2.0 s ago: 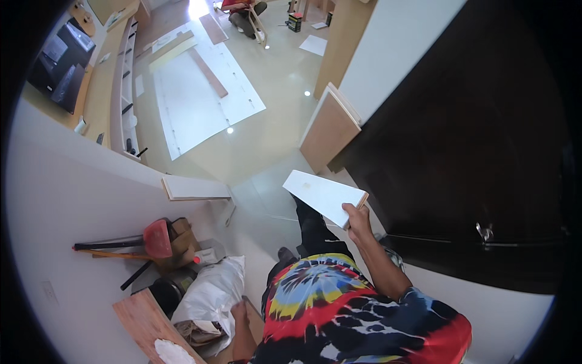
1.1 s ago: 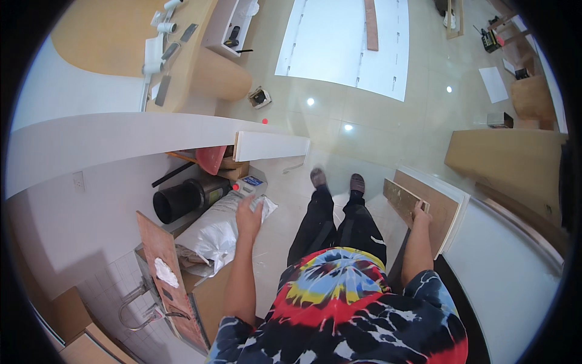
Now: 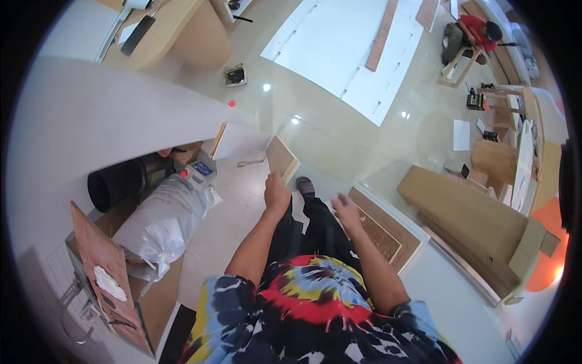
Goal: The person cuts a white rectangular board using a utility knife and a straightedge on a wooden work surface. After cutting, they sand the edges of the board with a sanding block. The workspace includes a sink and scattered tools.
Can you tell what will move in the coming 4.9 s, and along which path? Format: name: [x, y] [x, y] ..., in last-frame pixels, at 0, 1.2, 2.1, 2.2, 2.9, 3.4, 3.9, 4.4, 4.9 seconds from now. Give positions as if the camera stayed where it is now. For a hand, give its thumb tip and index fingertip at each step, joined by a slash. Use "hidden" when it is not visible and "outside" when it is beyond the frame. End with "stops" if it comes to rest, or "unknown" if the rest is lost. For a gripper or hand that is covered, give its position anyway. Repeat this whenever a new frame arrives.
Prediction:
long white-faced plywood board with edge banding: [282, 160] [208, 344] [161, 353] [153, 348] [136, 319] [136, 318] [132, 322] stops
large dark-handled knife: [122, 323] [122, 323] [118, 320] [117, 318] [70, 262] [71, 268] stops
yellow and black utility knife: hidden [95, 286] [95, 286] [95, 286] [93, 286] [92, 285] [103, 303] [117, 315] [117, 313]
black sanding block: hidden [105, 303] [105, 303] [105, 303] [105, 303] [105, 303] [101, 294] [95, 285] [95, 285]
left hand: [286, 184]/[278, 171] [222, 354]/[200, 361] outside/[152, 363] [162, 360]/[146, 360] [141, 334]/[125, 324] [142, 335]/[125, 322] [132, 322]/[118, 314] [118, 308]/[113, 305] [118, 309]/[113, 306]
right hand: [333, 199]/[338, 194] [215, 360]/[198, 352] [128, 323]/[116, 312] [125, 317]/[114, 311] [79, 258]/[67, 253] [100, 277]/[94, 270] [110, 297]/[104, 289] [124, 312]/[123, 305] [127, 312]/[125, 307]

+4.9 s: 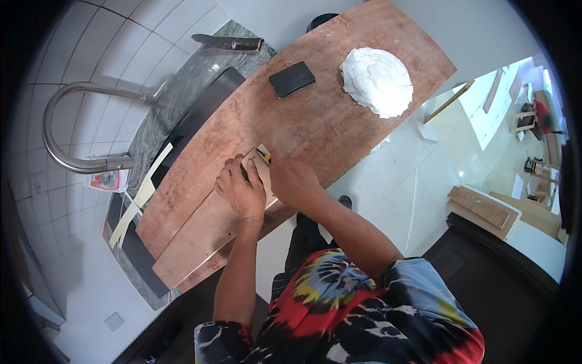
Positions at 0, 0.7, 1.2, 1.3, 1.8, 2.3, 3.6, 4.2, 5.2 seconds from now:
yellow and black utility knife: [268, 158] [284, 181] [313, 196] [302, 176] [266, 159] [268, 163] [266, 158] [271, 166] [270, 157]
left hand: [251, 163]/[240, 156] [247, 160]/[237, 154] [247, 159]/[235, 154] [247, 161]/[235, 155] [249, 162]/[238, 155] [247, 160]/[237, 154] [250, 162]/[236, 153] [247, 159]/[234, 152] [243, 162]/[230, 150]
right hand: [278, 176]/[280, 163] [295, 195]/[295, 186] [311, 204]/[315, 198] [301, 187]/[308, 181] [277, 173]/[279, 165] [277, 177]/[280, 169] [278, 172]/[279, 164] [278, 180]/[280, 171] [275, 169]/[278, 162]

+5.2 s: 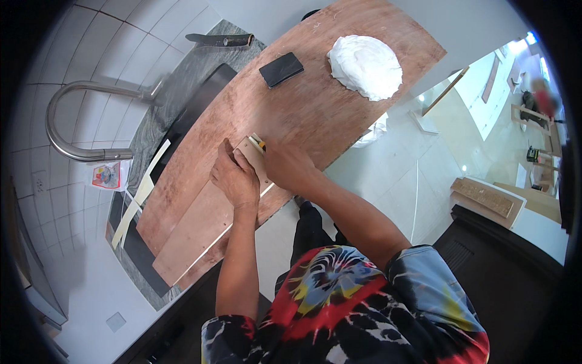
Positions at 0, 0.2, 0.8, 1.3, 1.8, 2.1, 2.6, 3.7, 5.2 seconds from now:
long white-faced plywood board with edge banding: [212, 211] [213, 211] [208, 210] [209, 208] [210, 210] [215, 225] [209, 223] [187, 252] [291, 251]
yellow and black utility knife: [262, 145] [260, 145] [271, 161] [303, 182] [311, 144] [287, 157] [301, 108] [159, 225] [364, 273]
left hand: [237, 152]/[225, 142] [238, 153]/[226, 142] [236, 152]/[221, 141] [251, 151]/[227, 135] [264, 200]/[238, 152] [267, 232]/[230, 180] [261, 221]/[229, 173] outside [270, 333]/[253, 302]
right hand: [270, 158]/[272, 151] [267, 159]/[271, 151] [283, 176]/[285, 172] [308, 190]/[312, 183] [295, 153]/[304, 149] [267, 171]/[269, 167] [286, 130]/[294, 118] [168, 235]/[150, 217] [357, 268]/[360, 257]

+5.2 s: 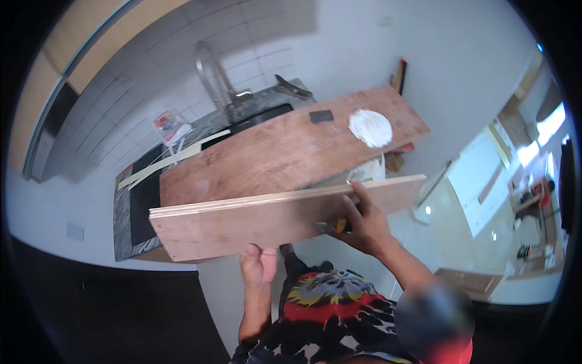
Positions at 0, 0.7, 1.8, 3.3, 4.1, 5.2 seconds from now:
long white-faced plywood board with edge banding: [286, 218] [297, 164] [279, 167] [257, 181] [240, 186] [240, 186]
yellow and black utility knife: [339, 226] [355, 226] [332, 232] [327, 176] [322, 150] [307, 159]
left hand: [250, 249]/[250, 221] [300, 231]/[297, 209] [290, 232]/[287, 218] [250, 160]/[248, 159] [289, 155]/[278, 148] [290, 155]/[278, 149]
right hand: [334, 232]/[339, 194] [339, 250]/[349, 191] [312, 246]/[337, 200] [321, 191]/[328, 180] [323, 156]/[326, 155] [311, 170]/[313, 167]

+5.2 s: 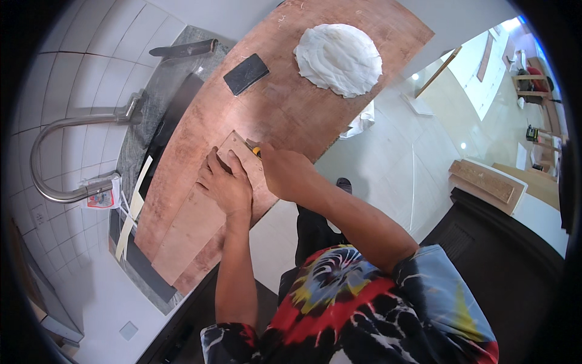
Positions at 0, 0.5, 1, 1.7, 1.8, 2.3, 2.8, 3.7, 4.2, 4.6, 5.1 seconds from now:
yellow and black utility knife: [257, 151] [285, 180] [251, 142] [245, 139] [250, 147] [283, 178] [256, 146] [256, 149] [289, 176] [249, 133] [244, 138]
right hand: [271, 167]/[271, 157] [300, 198]/[299, 187] [262, 155]/[265, 147] [259, 156]/[260, 148] [265, 164]/[265, 155] [301, 197]/[299, 185] [261, 159]/[268, 150] [271, 166]/[270, 156] [296, 184]/[303, 177] [262, 151]/[263, 143] [256, 157]/[260, 148]

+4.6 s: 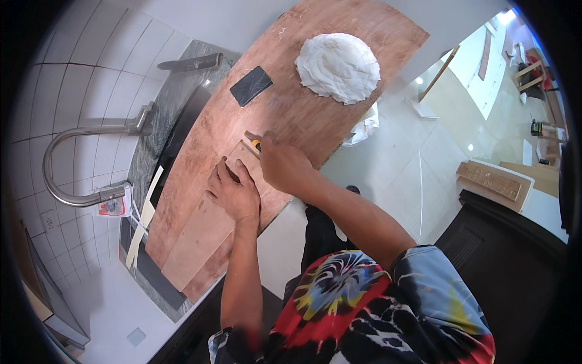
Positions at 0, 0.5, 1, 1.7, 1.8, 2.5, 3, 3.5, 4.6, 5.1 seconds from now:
long white-faced plywood board with edge banding: [213, 217] [213, 219] [213, 219] [209, 223] [209, 222] [218, 229] [221, 224] [216, 233] [206, 219] [196, 237]
yellow and black utility knife: [256, 144] [251, 149] [275, 173] [312, 144] [307, 124] [270, 143] [286, 153] [376, 112] [419, 162] [413, 154]
left hand: [240, 165]/[223, 161] [240, 165]/[223, 161] [238, 164]/[222, 161] [250, 162]/[223, 155] [264, 175]/[226, 156] [219, 222]/[195, 222] [184, 219]/[178, 245] [174, 225]/[177, 238] [171, 226]/[165, 229] [168, 226]/[157, 232]
right hand: [269, 161]/[270, 153] [264, 166]/[267, 157] [290, 188]/[290, 179] [314, 161]/[319, 148] [305, 140]/[312, 127] [285, 157]/[282, 145] [294, 170]/[296, 153] [369, 124]/[372, 119] [411, 163]/[411, 166] [403, 156]/[404, 158]

